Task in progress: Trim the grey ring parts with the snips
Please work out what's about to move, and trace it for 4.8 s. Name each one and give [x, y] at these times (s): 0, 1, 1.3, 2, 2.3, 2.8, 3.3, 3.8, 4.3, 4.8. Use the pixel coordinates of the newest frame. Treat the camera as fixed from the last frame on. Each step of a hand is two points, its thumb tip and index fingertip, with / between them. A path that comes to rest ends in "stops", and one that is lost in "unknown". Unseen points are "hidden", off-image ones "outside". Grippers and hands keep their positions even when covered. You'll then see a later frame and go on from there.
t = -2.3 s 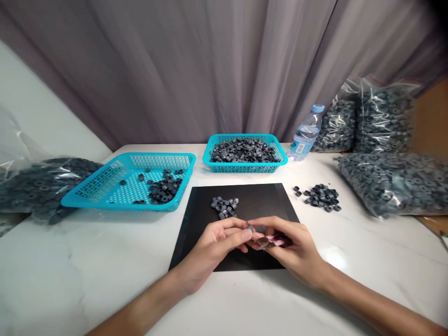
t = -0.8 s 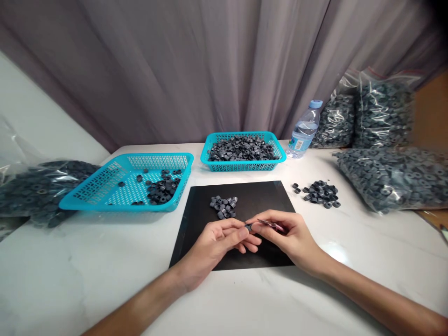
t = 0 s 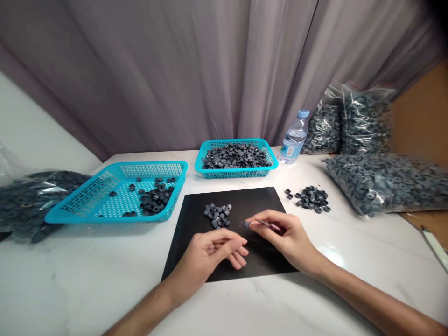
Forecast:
pink-handled metal snips: [265, 224] [262, 223] [260, 246] [260, 269] [260, 269] [265, 265] [268, 268] [267, 272] stops
left hand: [241, 239]/[246, 247] [225, 233]/[231, 225] [225, 230]/[229, 231] [241, 246]/[245, 243] [245, 247]/[249, 242] [247, 246]/[252, 239] [245, 246]/[253, 239] [243, 240]/[239, 267] [242, 240]/[242, 270] [248, 245]/[246, 263]
right hand: [253, 224]/[248, 225] [264, 222]/[262, 220] [251, 238]/[252, 237] [250, 251]/[246, 239] [250, 250]/[248, 243] [252, 249]/[251, 242] [253, 246]/[252, 238] [249, 252]/[248, 239] [252, 252]/[244, 238] [253, 252]/[247, 242]

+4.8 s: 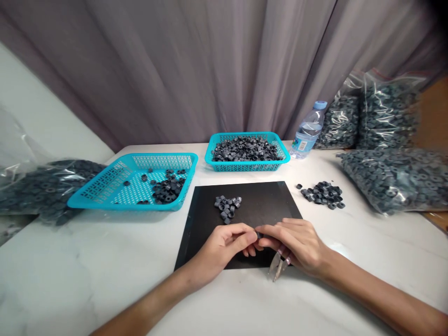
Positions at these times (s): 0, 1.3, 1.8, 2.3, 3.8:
pink-handled metal snips: [280, 261] [280, 257] [268, 240] [264, 239] [263, 239]
small grey ring: [258, 236] [256, 234] [164, 191] hidden hidden
left hand: [259, 234]/[257, 252] [254, 226]/[260, 252] [172, 182]/[171, 186] [231, 220]/[227, 228] [243, 218]/[242, 224]
right hand: [264, 241]/[258, 232] [267, 236]/[262, 239] [259, 226]/[256, 217] [258, 228]/[258, 230] [258, 228]/[257, 229]

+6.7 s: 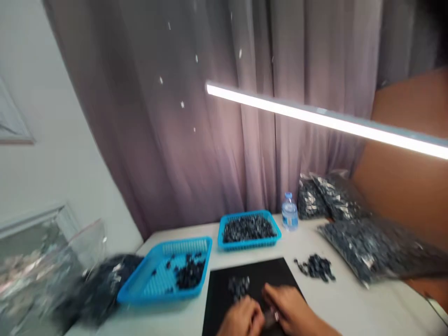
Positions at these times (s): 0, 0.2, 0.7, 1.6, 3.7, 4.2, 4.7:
pink-handled metal snips: [272, 315] [281, 316] [306, 313] [279, 305] hidden hidden hidden
small grey ring: hidden outside outside [272, 320] hidden hidden hidden
right hand: [263, 310]/[259, 296] [276, 307]/[273, 307] [291, 325]/[301, 328] [272, 308]/[277, 317] unknown

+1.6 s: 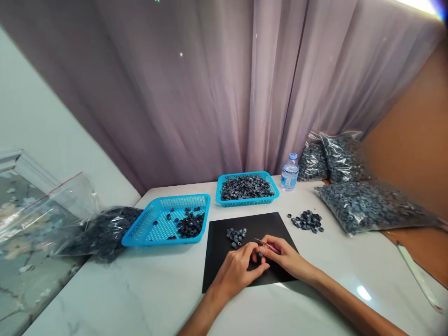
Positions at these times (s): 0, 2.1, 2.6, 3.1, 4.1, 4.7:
small grey ring: [258, 255] hidden hidden hidden [254, 246] [256, 245]

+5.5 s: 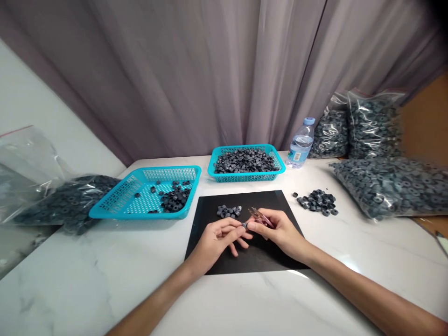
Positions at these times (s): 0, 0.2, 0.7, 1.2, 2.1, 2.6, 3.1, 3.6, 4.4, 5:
left hand: [246, 228]/[247, 231] [247, 234]/[245, 223] [249, 235]/[248, 229] [244, 224]/[247, 231] [247, 230]/[247, 236] [234, 223]/[237, 229] [237, 229]/[243, 229] [246, 236]/[248, 230] [244, 236]/[250, 230] [244, 229]/[249, 229]

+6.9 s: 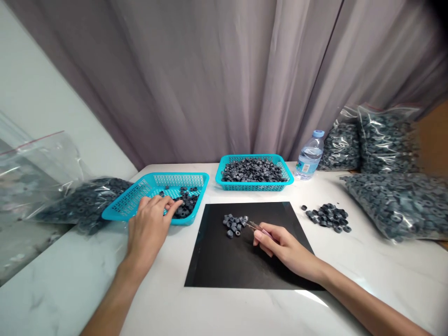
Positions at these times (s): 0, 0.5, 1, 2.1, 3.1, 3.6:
pink-handled metal snips: [258, 230] [258, 229] [258, 228] [264, 229] [267, 226] [269, 229]
small grey ring: [230, 233] [230, 233] [231, 234] [251, 250] [252, 241] [253, 245]
left hand: [179, 201]/[173, 211] [237, 239]/[227, 232] [234, 236]/[230, 237] [257, 254]/[245, 253] [249, 250]/[246, 239] [254, 251]/[257, 245]
right hand: [255, 231]/[257, 248] [256, 231]/[256, 247] [256, 231]/[259, 247] [253, 247]/[265, 243] [254, 237]/[260, 237] [256, 243]/[265, 241]

